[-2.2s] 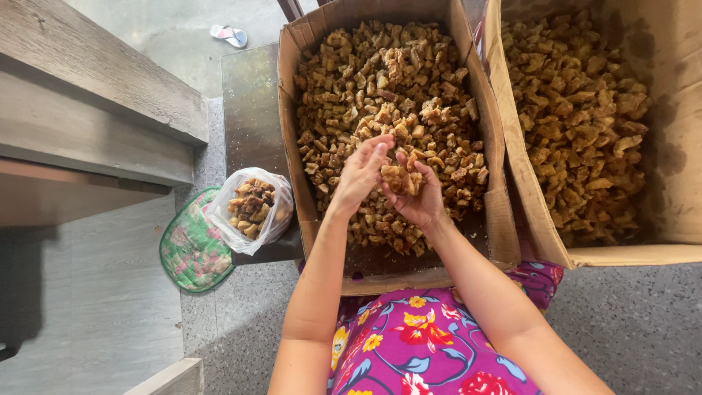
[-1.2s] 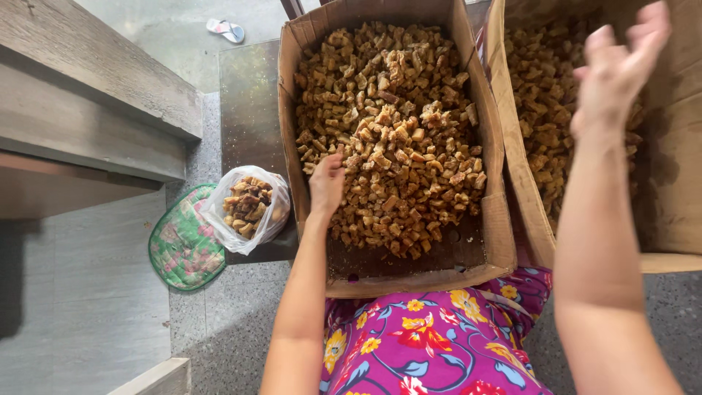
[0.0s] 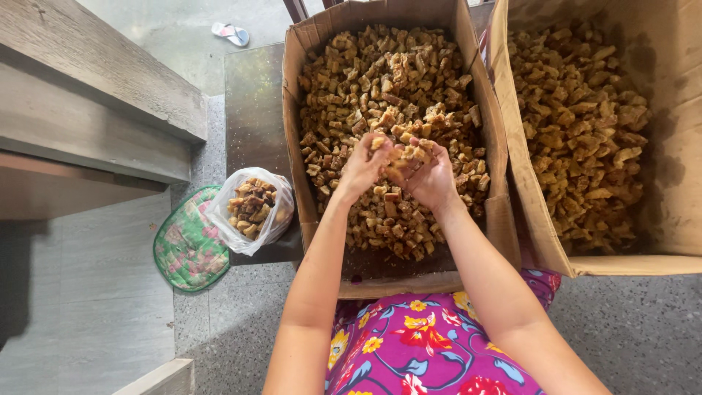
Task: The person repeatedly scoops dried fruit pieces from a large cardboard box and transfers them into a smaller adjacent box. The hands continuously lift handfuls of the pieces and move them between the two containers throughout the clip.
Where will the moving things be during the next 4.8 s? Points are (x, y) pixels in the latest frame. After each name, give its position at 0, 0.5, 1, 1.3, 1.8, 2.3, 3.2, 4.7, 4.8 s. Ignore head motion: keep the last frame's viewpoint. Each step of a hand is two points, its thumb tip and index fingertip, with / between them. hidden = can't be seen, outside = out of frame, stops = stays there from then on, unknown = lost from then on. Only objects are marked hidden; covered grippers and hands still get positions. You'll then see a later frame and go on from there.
handful of golden-brown dried pieces: (403, 158) (411, 163) (408, 170) (409, 174) (414, 177) (411, 174) (415, 168) (397, 193) (398, 194)
left hand: (388, 143)/(390, 142) (419, 159)/(418, 144) (395, 167)/(395, 142) (394, 172)/(401, 143) (409, 193)/(416, 185) (416, 200)/(422, 184) (422, 198)/(429, 183) (393, 173)/(392, 168) (395, 174)/(394, 170)
right hand: (432, 147)/(413, 142) (426, 150)/(407, 147) (426, 155)/(411, 143) (427, 159)/(410, 149) (426, 160)/(407, 154) (423, 157)/(407, 157) (432, 154)/(416, 147) (402, 177)/(394, 176) (402, 180)/(394, 179)

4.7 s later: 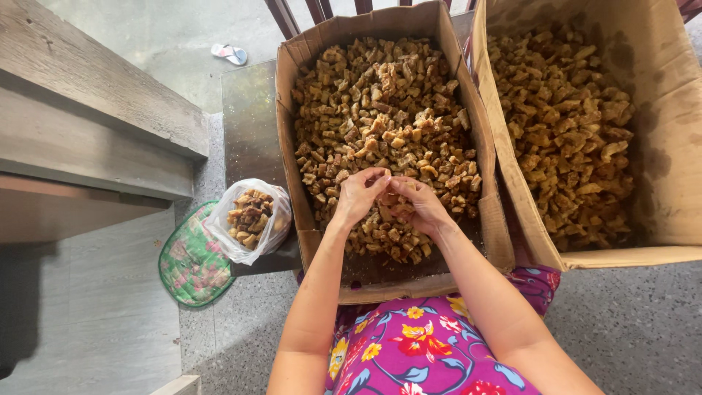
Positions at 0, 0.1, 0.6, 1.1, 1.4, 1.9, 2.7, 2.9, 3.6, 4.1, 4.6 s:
handful of golden-brown dried pieces: (392, 197) (392, 198) (397, 193) (402, 189) (403, 190) (411, 187) hidden hidden hidden hidden hidden
handful of golden-brown dried pieces: hidden hidden hidden hidden hidden hidden hidden hidden (324, 182) (346, 182) (396, 182)
left hand: (387, 178)/(386, 173) (388, 178)/(388, 175) (384, 172)/(387, 166) (378, 169)/(381, 169) (397, 178)/(394, 174) (374, 186)/(380, 167) (337, 201)/(326, 183) (335, 178)/(313, 160) (342, 184)/(332, 179) (337, 167)/(345, 156) (377, 170)/(400, 162)
right hand: (395, 181)/(388, 181) (395, 184)/(388, 184) (404, 176)/(393, 178) (421, 167)/(398, 167) (415, 166)/(393, 163) (428, 166)/(409, 164) (472, 136)/(503, 94) (487, 126)/(498, 92) (489, 122)/(503, 103) (494, 118)/(500, 107) (421, 159)/(382, 161)

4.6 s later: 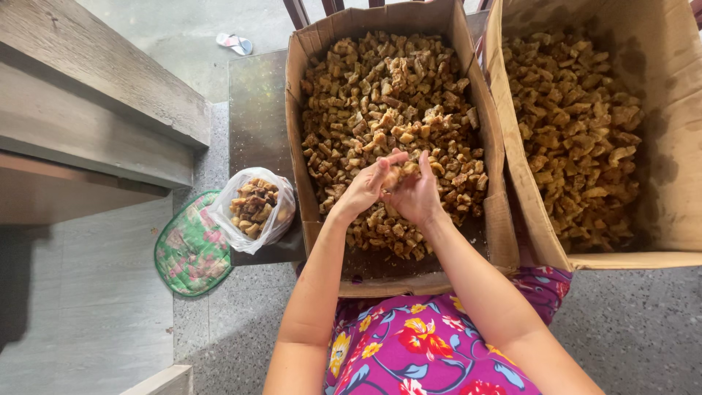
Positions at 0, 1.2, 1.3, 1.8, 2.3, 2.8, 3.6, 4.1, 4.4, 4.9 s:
handful of golden-brown dried pieces: (401, 174) (397, 183) (397, 183) (394, 183) (406, 185) (415, 183) (413, 183) (423, 178) stops
left hand: (384, 161)/(406, 154) (396, 170)/(395, 163) (395, 169)/(395, 164) (383, 158)/(393, 164) (387, 158)/(404, 151) (368, 154)/(374, 143) (402, 198)/(403, 183) (389, 186)/(399, 178) (402, 192)/(405, 179) (402, 198)/(410, 178)
right hand: (428, 152)/(388, 153) (405, 168)/(400, 168) (405, 169)/(401, 167) (408, 172)/(402, 167) (441, 162)/(404, 162) (444, 164)/(407, 156) (444, 164)/(407, 157) (453, 160)/(409, 151) (452, 160)/(404, 153) (452, 161)/(403, 155)

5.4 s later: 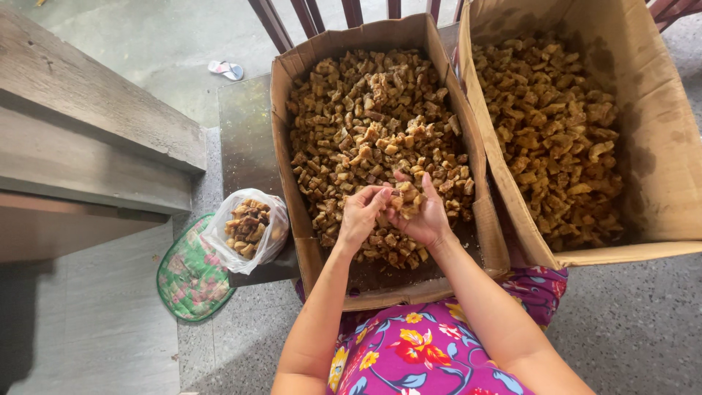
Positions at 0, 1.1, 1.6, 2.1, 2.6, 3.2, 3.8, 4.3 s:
handful of golden-brown dried pieces: (406, 199) (406, 215) (564, 80) hidden hidden hidden hidden hidden
handful of golden-brown dried pieces: hidden hidden hidden hidden (376, 169) (429, 155) (426, 159) (439, 149)
left hand: (387, 190)/(393, 191) (284, 207)/(282, 202) (339, 194)/(332, 180) (405, 156)/(386, 135) (382, 159)/(377, 153) (408, 135)/(430, 130) (374, 201)/(361, 167) (381, 162)/(375, 152)
right hand: (429, 176)/(398, 175) (406, 192)/(393, 193) (539, 73)/(597, 47) (479, 115)/(505, 90) (436, 133)/(425, 134) (457, 126)/(417, 137) (433, 148)/(430, 129) (446, 132)/(432, 127)

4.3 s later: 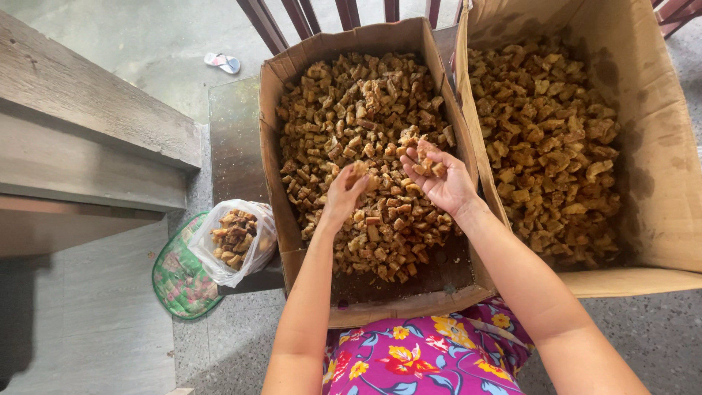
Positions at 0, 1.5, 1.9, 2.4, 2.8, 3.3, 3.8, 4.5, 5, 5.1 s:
handful of golden-brown dried pieces: (427, 163) (529, 73) hidden hidden hidden hidden hidden hidden hidden hidden
handful of golden-brown dried pieces: hidden hidden (354, 216) (378, 197) (392, 198) (408, 202) (407, 200) (383, 200) (396, 199) (396, 200)
left hand: (368, 175)/(362, 163) (382, 235)/(366, 207) (381, 236)/(366, 211) (367, 180)/(381, 178) (345, 177)/(348, 169) (340, 215)/(328, 195) (339, 215)/(327, 200) (367, 216)/(374, 181) (375, 213)/(375, 198) (386, 222)/(382, 200)
right hand: (434, 147)/(420, 140) (557, 102)/(483, 97) (410, 190)/(403, 186) (422, 185)/(397, 187) (423, 177)/(393, 171) (434, 185)/(411, 178) (431, 184)/(409, 172) (413, 182)/(386, 175) (416, 184)/(393, 174) (415, 183)/(391, 173)

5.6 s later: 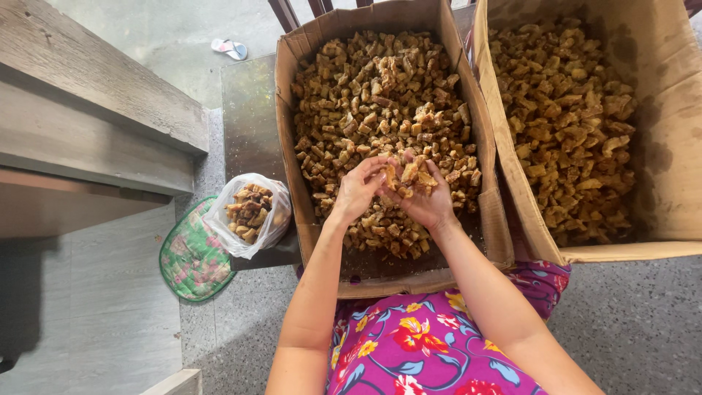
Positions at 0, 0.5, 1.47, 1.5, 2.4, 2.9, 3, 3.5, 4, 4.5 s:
handful of golden-brown dried pieces: (409, 176) (406, 172) (397, 187) (399, 187) (404, 186) (405, 191) (414, 196) hidden hidden hidden
handful of golden-brown dried pieces: hidden hidden hidden hidden hidden hidden hidden hidden (381, 197) (356, 193)
left hand: (381, 174)/(385, 156) (417, 191)/(410, 173) (382, 163)/(388, 164) (380, 161)/(387, 162) (395, 185)/(390, 171) (365, 164)/(368, 158) (357, 168)/(359, 162) (376, 195)/(371, 183) (386, 207)/(386, 186) (357, 195)/(347, 175)
right hand: (429, 162)/(407, 152) (425, 160)/(404, 156) (411, 167)/(396, 167) (413, 166)/(398, 165) (428, 162)/(400, 162) (420, 170)/(402, 168) (420, 173)/(408, 175) (502, 113)/(470, 113) (445, 175)/(446, 167) (400, 188)/(393, 162)

